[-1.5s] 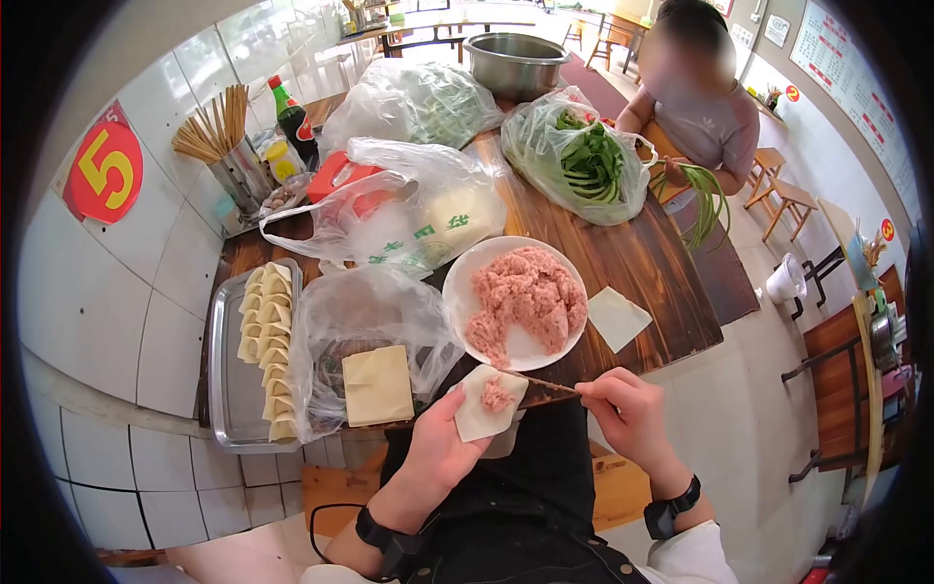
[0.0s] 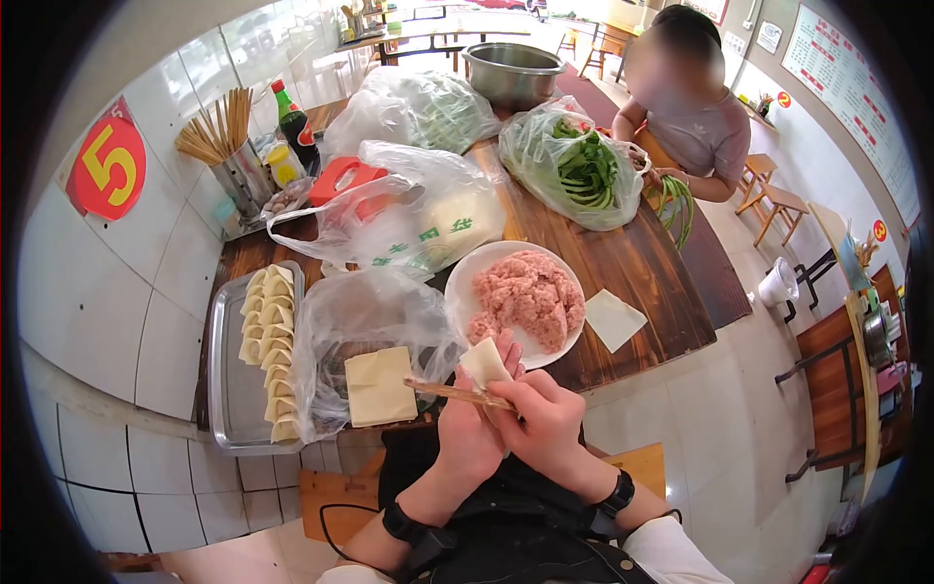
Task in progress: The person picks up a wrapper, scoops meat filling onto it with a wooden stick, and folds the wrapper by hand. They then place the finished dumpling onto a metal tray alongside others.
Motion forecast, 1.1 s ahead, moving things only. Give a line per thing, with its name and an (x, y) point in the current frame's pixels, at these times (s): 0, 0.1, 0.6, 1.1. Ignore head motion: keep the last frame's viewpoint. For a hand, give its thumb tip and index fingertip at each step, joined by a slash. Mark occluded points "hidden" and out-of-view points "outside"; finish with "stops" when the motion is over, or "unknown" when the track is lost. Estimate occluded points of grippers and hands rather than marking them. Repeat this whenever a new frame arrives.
dumpling wrapper with meat filling: (485, 366) (481, 369) (475, 385) (473, 390)
flat wooden stick: (457, 393) (448, 399) (521, 367) (514, 376)
right hand: (498, 401)/(496, 384) (493, 401)/(491, 384) (550, 378)/(561, 368) (544, 386)/(546, 397)

